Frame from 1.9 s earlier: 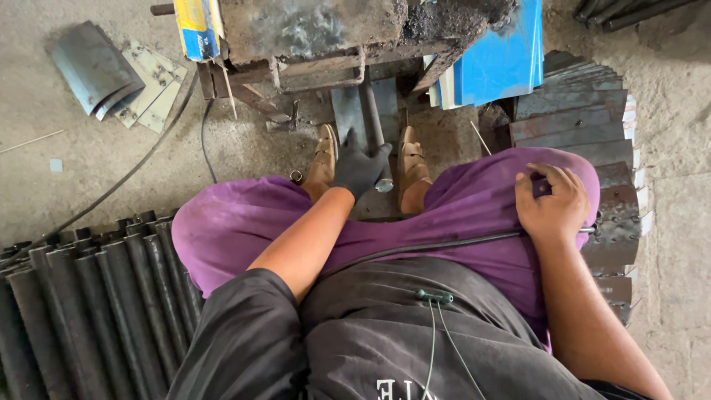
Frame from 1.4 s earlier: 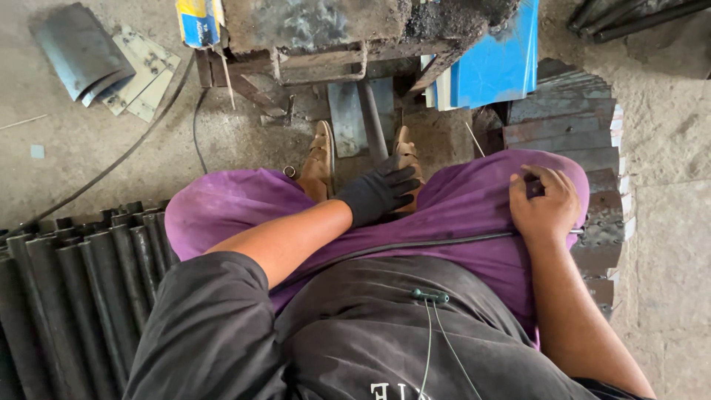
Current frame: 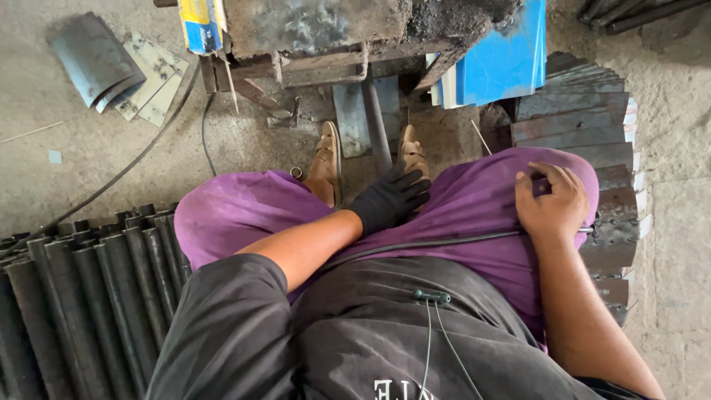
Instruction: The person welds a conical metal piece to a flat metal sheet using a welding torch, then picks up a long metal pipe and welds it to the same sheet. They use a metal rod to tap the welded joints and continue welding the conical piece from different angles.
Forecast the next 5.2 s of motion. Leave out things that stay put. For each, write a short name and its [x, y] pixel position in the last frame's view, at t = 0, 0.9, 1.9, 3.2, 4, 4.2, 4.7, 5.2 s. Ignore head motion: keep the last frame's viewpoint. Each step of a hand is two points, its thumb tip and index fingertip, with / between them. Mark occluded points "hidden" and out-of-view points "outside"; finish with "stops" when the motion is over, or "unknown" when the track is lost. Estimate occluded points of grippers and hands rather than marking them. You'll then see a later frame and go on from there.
metal pipe with attached flat blade (hoe): [373, 120] [374, 119] [375, 117] [373, 120] [373, 120] [373, 120] [371, 106] [371, 109]
left hand: [416, 213]/[427, 195] [412, 209]/[427, 195] [409, 205]/[425, 193] [240, 100]/[209, 102] [316, 130]/[283, 90] [361, 175]/[387, 150] [390, 170]/[406, 163] [384, 170]/[398, 165]
right hand: [525, 174]/[533, 171] [525, 173]/[534, 167] [527, 175]/[534, 169] [527, 173]/[534, 169] [528, 176]/[533, 172] [531, 180]/[536, 176] [550, 197]/[558, 195] [547, 198]/[554, 196]

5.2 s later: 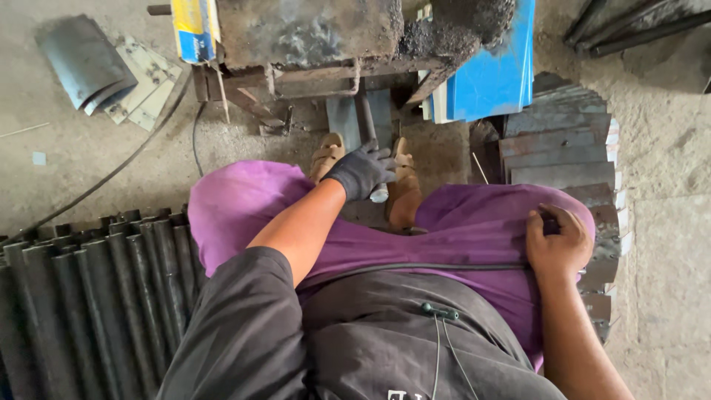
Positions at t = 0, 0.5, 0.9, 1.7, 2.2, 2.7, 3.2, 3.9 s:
metal pipe with attached flat blade (hoe): [366, 124] [368, 142] [368, 142] [368, 142] [366, 132] [370, 162] [359, 175] [370, 201]
left hand: [377, 184]/[390, 179] [318, 147]/[297, 99] [300, 137]/[262, 102] [295, 133]/[256, 107] [365, 179]/[387, 157] [369, 152]/[373, 143] [393, 100]/[365, 74] [420, 29]/[412, 20]
right hand: [535, 213]/[542, 211] [529, 214]/[535, 207] [527, 207]/[532, 200] [543, 217]/[550, 211] [529, 219]/[538, 211] [529, 225]/[537, 220] [523, 222]/[528, 217] [545, 230]/[551, 225]

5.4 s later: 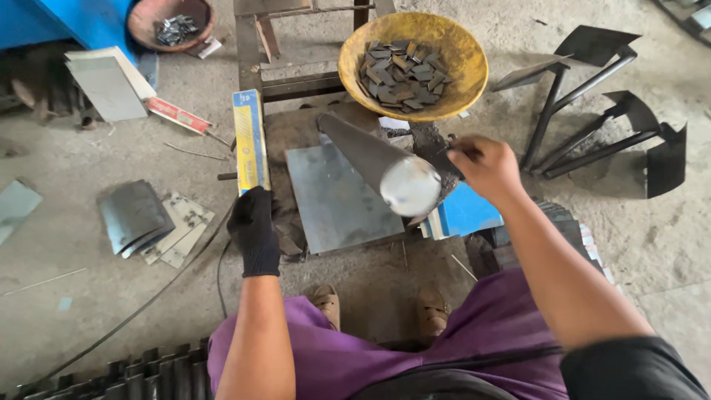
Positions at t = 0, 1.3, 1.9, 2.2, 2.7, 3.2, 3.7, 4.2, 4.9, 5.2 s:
welding electrode holder with rod: hidden hidden hidden hidden [647, 286] [624, 191] [478, 221] [469, 219] [462, 214] [461, 213]
small flat metal piece: hidden hidden hidden [363, 227] [359, 223] [357, 205] [329, 153] [326, 146] [323, 138] [322, 137]
left hand: [265, 191]/[263, 187] [369, 225]/[365, 206] [390, 248]/[389, 243] [367, 236]/[369, 233] [362, 235]/[364, 234] [358, 216]/[350, 213] [333, 157]/[328, 159] [330, 149]/[326, 144] stops
right hand: [453, 156]/[456, 145] [407, 192]/[401, 181] [496, 250]/[508, 232] [566, 314]/[566, 332] [646, 278]/[649, 268] [650, 179]/[633, 177] [455, 226]/[474, 208] [450, 220]/[465, 207] [442, 217]/[449, 201] [439, 218]/[448, 202]

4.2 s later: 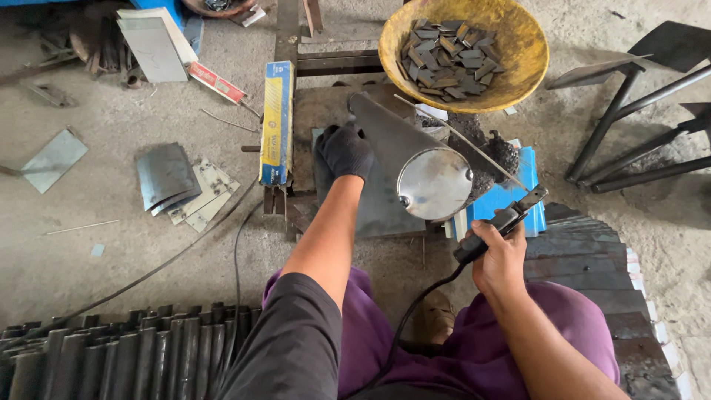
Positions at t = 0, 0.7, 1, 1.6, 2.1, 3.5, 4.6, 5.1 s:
welding electrode holder with rod: [500, 226] [492, 219] [491, 218] [484, 223] [483, 224] hidden [484, 219] [482, 225]
right hand: [478, 224]/[497, 212] [469, 220]/[481, 203] [466, 220]/[479, 204] [469, 223]/[474, 209] [473, 220]/[473, 208] [427, 230]/[464, 198] [447, 223]/[467, 200] [452, 230]/[466, 209]

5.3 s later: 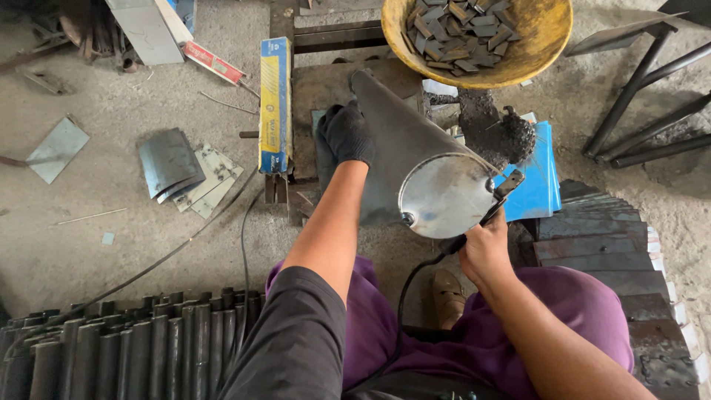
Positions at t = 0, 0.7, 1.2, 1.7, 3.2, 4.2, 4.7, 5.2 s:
welding electrode holder with rod: [491, 208] [486, 211] [494, 210] [488, 210] [484, 208] [480, 210] [476, 212] [462, 211]
right hand: [461, 213]/[474, 191] [462, 211]/[470, 194] [478, 207]/[480, 194] [472, 209]/[474, 194] [441, 220]/[471, 192] [441, 216]/[463, 193] [434, 221]/[461, 193] [432, 221]/[460, 199]

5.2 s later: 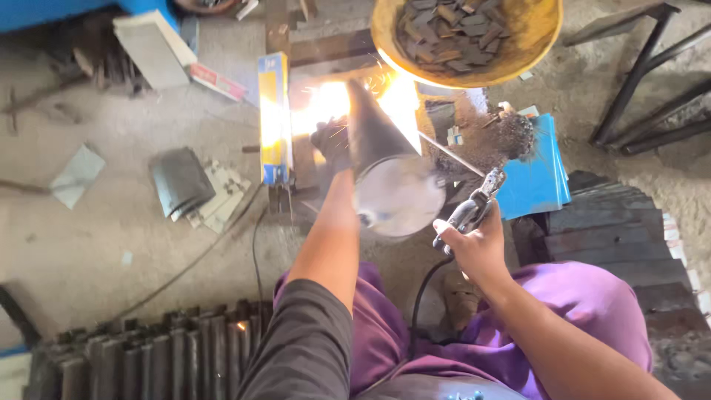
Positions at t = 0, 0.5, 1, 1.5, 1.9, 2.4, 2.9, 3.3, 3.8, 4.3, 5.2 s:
metal pipe with attached flat blade (hoe): [375, 136] [375, 136] [375, 136] [375, 136] [375, 136] [375, 136] [375, 136] [375, 136] [368, 119] [408, 126] [452, 127]
welding electrode holder with rod: [469, 211] [475, 206] [477, 206] [493, 197] [477, 203] [471, 201] [471, 201] [499, 197] [501, 178] [478, 176] [479, 166]
left hand: [360, 121]/[366, 123] [365, 120]/[372, 122] [366, 114]/[372, 113] [368, 104]/[371, 101] [366, 92]/[368, 88] [369, 87]/[370, 81] [373, 92]/[372, 83] [350, 137]/[348, 128] [329, 117]/[331, 98] [393, 118]/[399, 93] [401, 129]/[395, 103]
right hand: [440, 223]/[466, 199] [445, 221]/[471, 197] [448, 220]/[472, 197] [461, 206]/[485, 189] [452, 209]/[474, 186] [445, 210]/[467, 188] [444, 212]/[465, 196] [470, 198]/[500, 184] [465, 203]/[524, 150] [453, 205]/[497, 148] [461, 197]/[498, 139]

